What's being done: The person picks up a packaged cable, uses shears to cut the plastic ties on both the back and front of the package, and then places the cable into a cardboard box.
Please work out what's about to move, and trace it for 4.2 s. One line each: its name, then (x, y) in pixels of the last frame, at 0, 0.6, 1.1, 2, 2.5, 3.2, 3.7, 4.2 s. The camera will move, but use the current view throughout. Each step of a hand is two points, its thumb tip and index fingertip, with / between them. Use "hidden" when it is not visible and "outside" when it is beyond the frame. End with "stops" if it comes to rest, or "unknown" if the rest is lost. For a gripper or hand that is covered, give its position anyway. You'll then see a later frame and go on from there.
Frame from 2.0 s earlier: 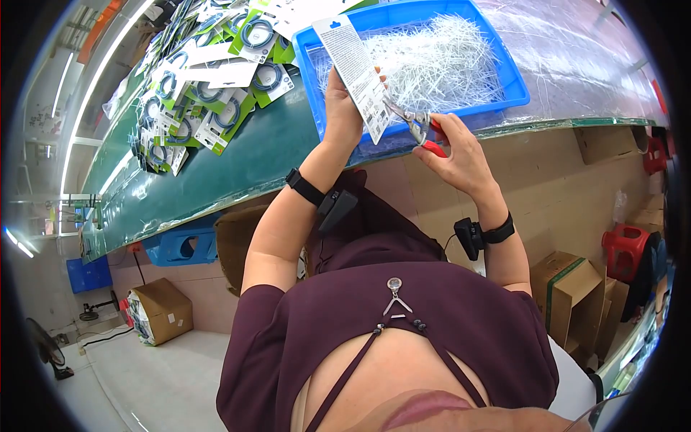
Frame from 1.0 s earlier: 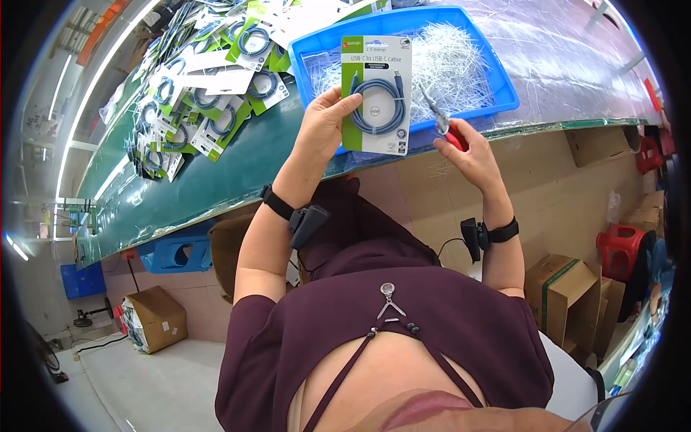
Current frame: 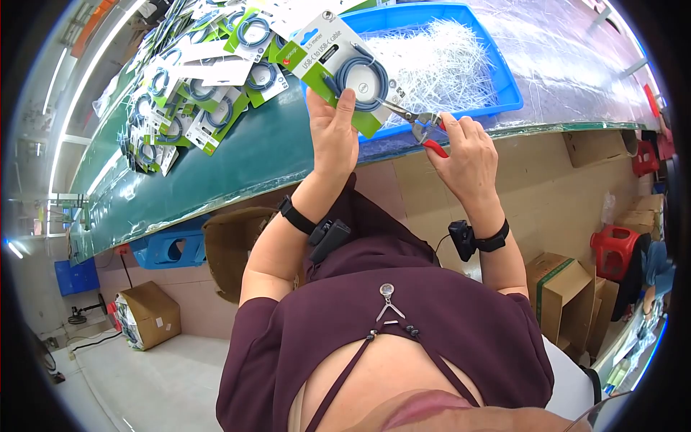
red-handled shears: (421, 123) (431, 96) (413, 91) (384, 54) (440, 93) (371, 136) (383, 113) (397, 112)
coiled cable on green-white card: (343, 76) (348, 68) (365, 72) hidden hidden hidden hidden hidden
coiled cable on green-white card: (216, 118) (216, 118) (216, 118) (216, 118) (220, 110) (267, 119) (321, 99) (342, 102)
left hand: (352, 92)/(331, 69) (357, 94)/(339, 69) (381, 116)/(361, 84) (204, 249)/(184, 246) (230, 129)/(201, 99) (215, 127)/(286, 94) (272, 98)/(342, 78) (307, 97)/(357, 90)
right hand: (434, 143)/(444, 114) (410, 113)/(420, 97) (392, 106)/(400, 95) (368, 68)/(391, 44) (457, 66)/(412, 73) (371, 156)/(376, 123) (387, 138)/(402, 108) (400, 137)/(413, 113)

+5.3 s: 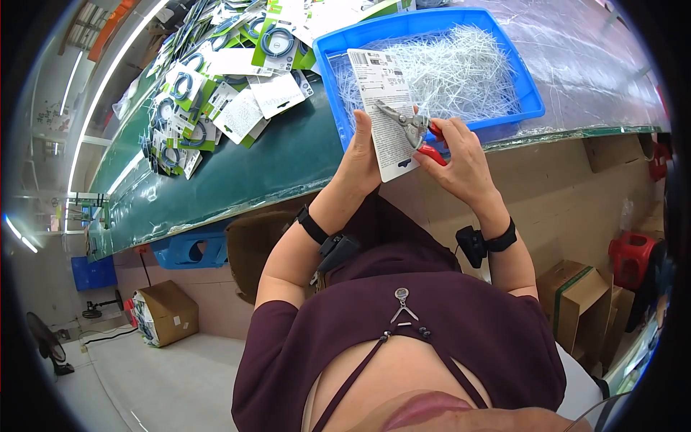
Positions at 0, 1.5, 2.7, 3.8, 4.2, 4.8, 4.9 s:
red-handled shears: (415, 126) (430, 100) (441, 117) (437, 119) (442, 119) stops
coiled cable on green-white card: (385, 112) (377, 86) (377, 84) (371, 91) (370, 96) (378, 93) (378, 93)
left hand: (352, 110)/(402, 98) (363, 123)/(359, 99) (339, 113)/(348, 96) (336, 113)/(345, 96) (340, 117)/(352, 99) stops
right hand: (422, 155)/(435, 122) (434, 128)/(453, 95) (446, 146)/(459, 114) (442, 149)/(451, 117) (449, 149)/(454, 115) (452, 152)/(460, 120) (452, 152)/(460, 122)

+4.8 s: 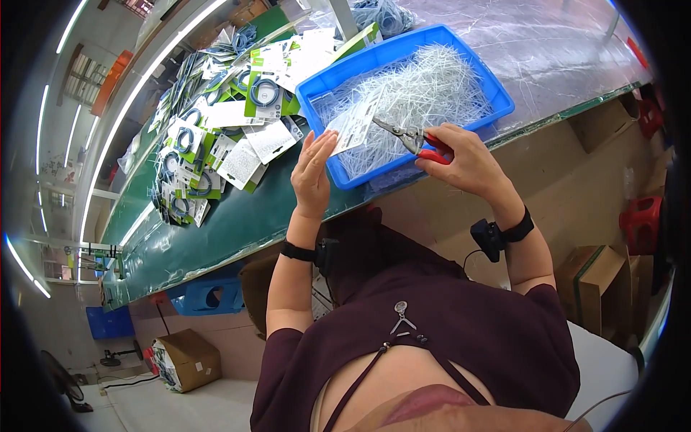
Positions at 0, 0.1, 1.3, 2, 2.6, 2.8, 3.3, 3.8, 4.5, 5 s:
red-handled shears: (412, 139) (412, 140) (398, 80) (411, 96) (412, 107) (408, 110) (370, 139) (388, 131) (416, 131) (405, 123)
coiled cable on green-white card: (352, 126) (352, 127) (272, 197) hidden hidden hidden hidden hidden hidden hidden
coiled cable on green-white card: (240, 163) (240, 163) (240, 163) (240, 163) (237, 185) (222, 194) (313, 145) (338, 140) (371, 133) (382, 138)
left hand: (324, 150)/(333, 134) (325, 150)/(334, 135) (251, 223)/(248, 208) (235, 185)/(218, 173) (233, 190)/(219, 183) (223, 202)/(223, 195) (310, 163)/(299, 148) (337, 159)/(328, 138) (374, 148)/(356, 120) (382, 154)/(366, 125)
right hand: (423, 164)/(427, 134) (424, 164)/(427, 136) (397, 95)/(402, 73) (422, 101)/(396, 106) (426, 112)/(397, 116) (418, 118)/(396, 118) (386, 157)/(387, 118) (404, 151)/(404, 116) (420, 151)/(428, 125) (410, 145)/(418, 119)

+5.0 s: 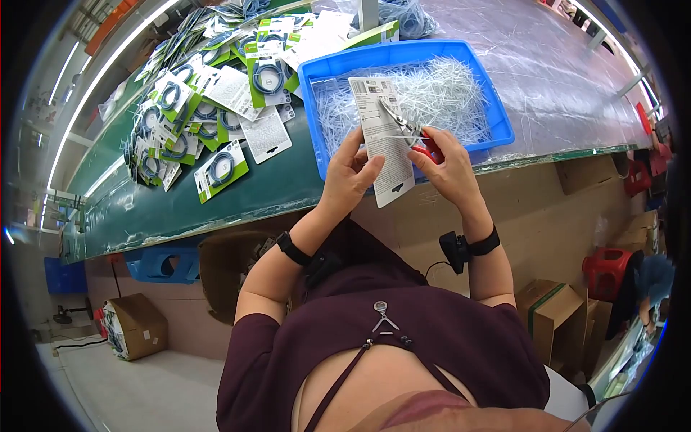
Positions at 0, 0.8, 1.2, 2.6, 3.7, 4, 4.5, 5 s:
red-handled shears: (410, 131) (410, 154) (408, 154) (451, 122) (471, 136) (449, 124) (451, 111) (450, 123)
coiled cable on green-white card: (383, 139) (382, 140) (382, 139) (383, 135) (395, 135) (410, 145) (383, 161) (233, 284)
left hand: (381, 157)/(370, 122) (378, 150)/(373, 121) (382, 150)/(373, 120) (380, 161)/(374, 136) (374, 164)/(375, 136) (382, 169)/(387, 140) (364, 187)/(368, 161) (233, 282)/(227, 268)
right hand: (411, 154)/(423, 129) (414, 178)/(428, 144) (410, 181)/(422, 148) (437, 144)/(458, 117) (446, 143)/(458, 122) (436, 133)/(452, 118) (453, 125)/(471, 106) (457, 133)/(430, 112)

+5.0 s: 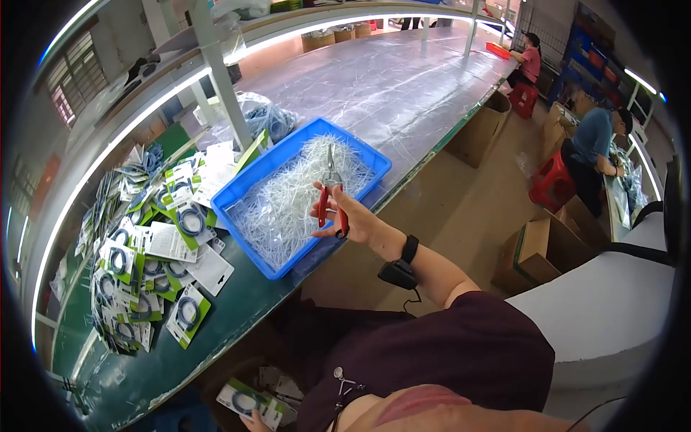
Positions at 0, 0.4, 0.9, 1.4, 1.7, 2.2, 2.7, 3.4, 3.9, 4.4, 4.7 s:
red-handled shears: (331, 184) (324, 200) (310, 291) (304, 298) (293, 292) (295, 245) (299, 228) (300, 228) (304, 223) (303, 225) (309, 238)
left hand: (249, 404)/(237, 396) (267, 392)/(256, 388) (266, 353)/(258, 336) (288, 301)/(297, 296) (293, 301)/(291, 286) (215, 223)/(205, 197) (211, 218)/(205, 204) unknown
right hand: (338, 186)/(315, 186) (333, 210)/(310, 201) (321, 278)/(305, 307) (325, 294)/(307, 324) (313, 288)/(297, 311) (314, 244)/(293, 261) (314, 238)/(297, 247) (312, 238)/(301, 242) (317, 231)/(303, 236) (318, 230)/(302, 237) (327, 239)/(305, 252)

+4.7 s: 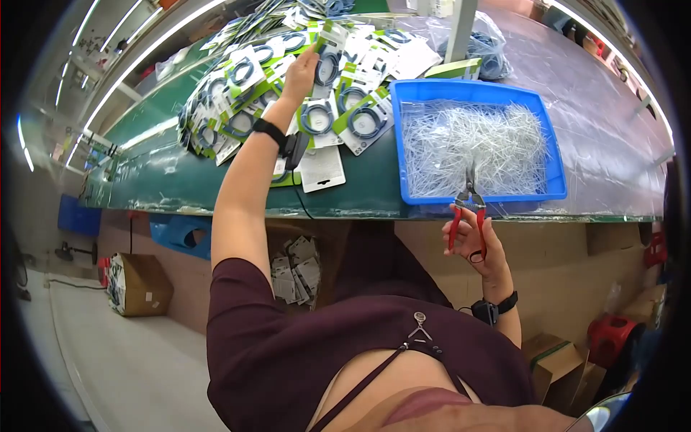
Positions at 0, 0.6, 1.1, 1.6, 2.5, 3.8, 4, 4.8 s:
red-handled shears: (470, 199) (424, 171) (449, 158) (465, 159) (496, 184) (462, 187) (464, 189) (467, 194)
coiled cable on green-white card: (327, 63) (359, 127) (280, 172) hidden hidden hidden hidden hidden
coiled cable on green-white card: (316, 117) (316, 117) (316, 117) (316, 117) (281, 96) (408, 123) (410, 123) (428, 128)
left hand: (321, 62)/(322, 49) (323, 133)/(342, 122) (275, 180)/(309, 163) (261, 256)/(247, 245) (288, 108)/(280, 102) (429, 125)/(434, 105) (429, 125)/(437, 105) (444, 135)/(446, 116)
right hand: (486, 218)/(453, 205) (414, 201)/(415, 170) (449, 180)/(438, 156) (473, 182)/(452, 158) (499, 208)/(482, 181) (461, 214)/(477, 186) (463, 215)/(479, 187) (466, 217)/(475, 194)

